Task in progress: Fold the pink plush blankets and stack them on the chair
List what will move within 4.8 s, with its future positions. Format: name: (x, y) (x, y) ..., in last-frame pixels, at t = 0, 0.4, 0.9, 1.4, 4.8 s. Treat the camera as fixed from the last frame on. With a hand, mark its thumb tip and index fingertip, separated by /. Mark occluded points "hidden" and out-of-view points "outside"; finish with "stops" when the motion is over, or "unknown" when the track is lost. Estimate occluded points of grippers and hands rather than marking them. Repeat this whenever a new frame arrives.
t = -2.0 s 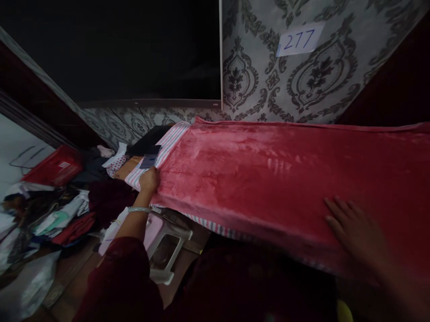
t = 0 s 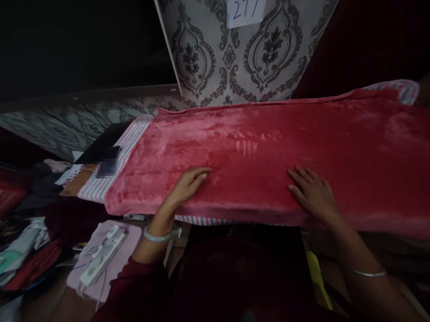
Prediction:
left hand: (207, 177)/(212, 175) (217, 145)/(213, 134) (217, 145)/(214, 137) (213, 142)/(211, 136) (152, 158)/(149, 151)
right hand: (288, 183)/(286, 171) (247, 157)/(246, 143) (264, 154)/(264, 144) (282, 149)/(285, 140) unknown

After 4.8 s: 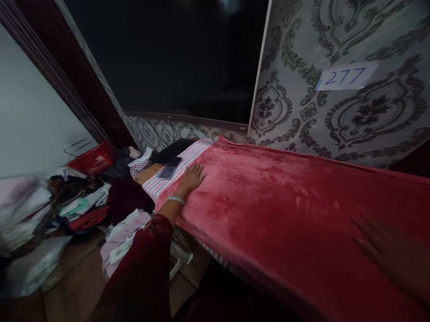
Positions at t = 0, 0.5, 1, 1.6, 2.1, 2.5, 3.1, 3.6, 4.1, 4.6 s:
pink plush blanket: (316, 210) (317, 214) (318, 216) (337, 231) stops
left hand: (205, 174)/(204, 167) (189, 168)/(187, 167) (190, 167)/(192, 164) (211, 171)/(211, 165) stops

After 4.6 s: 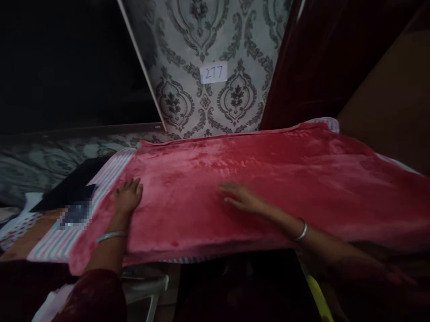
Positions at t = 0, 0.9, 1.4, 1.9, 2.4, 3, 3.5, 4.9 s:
left hand: (140, 186)/(140, 179) (126, 190)/(126, 184) (145, 188)/(146, 190) (139, 182)/(141, 184) (135, 181)/(137, 182) (133, 180)/(133, 182) (135, 181)/(136, 182) (119, 188)/(120, 189)
right hand: (223, 202)/(213, 194) (225, 180)/(223, 179) (225, 177)/(225, 181) (228, 174)/(226, 178) (228, 173)/(225, 176) (216, 183)/(215, 175) (221, 175)/(219, 177) (214, 184)/(223, 187)

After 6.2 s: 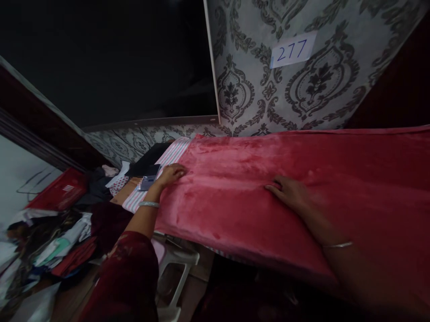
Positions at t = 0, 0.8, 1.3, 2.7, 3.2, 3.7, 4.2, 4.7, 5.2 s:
left hand: (184, 174)/(188, 173) (174, 171)/(174, 168) (170, 169)/(174, 165) (167, 157)/(167, 155) (168, 157)/(165, 156) unknown
right hand: (266, 184)/(276, 189) (266, 184)/(275, 189) (267, 184)/(276, 189) (280, 176)/(280, 181) (276, 179)/(275, 179) (279, 180)/(279, 182) (281, 176)/(280, 179) (280, 172)/(281, 174) (320, 168)/(315, 166)

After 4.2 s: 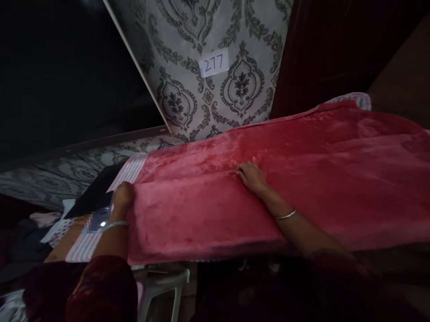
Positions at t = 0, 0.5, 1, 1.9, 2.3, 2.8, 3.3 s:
pink plush blanket: (252, 179) (250, 182) (251, 180) (258, 180) (256, 177) (261, 179) (264, 180)
left hand: (134, 188)/(130, 187) (216, 171)/(216, 164) (219, 169)/(219, 172) (220, 168)/(222, 170) (221, 171)/(219, 174) (223, 175)/(217, 179) (174, 191)/(176, 190)
right hand: (235, 171)/(235, 174) (232, 168)/(234, 170) (258, 157)/(255, 157) (276, 167)/(274, 167) (291, 157)/(285, 159) (278, 168)/(285, 172) (286, 167)/(291, 172)

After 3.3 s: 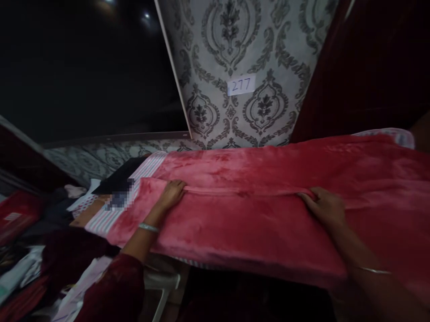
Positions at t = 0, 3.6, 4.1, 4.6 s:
pink plush blanket: (272, 199) (243, 184) (232, 180) (239, 173)
right hand: (298, 191)/(304, 197) (317, 199)/(316, 185) (336, 231)/(356, 212) (371, 247)/(359, 227)

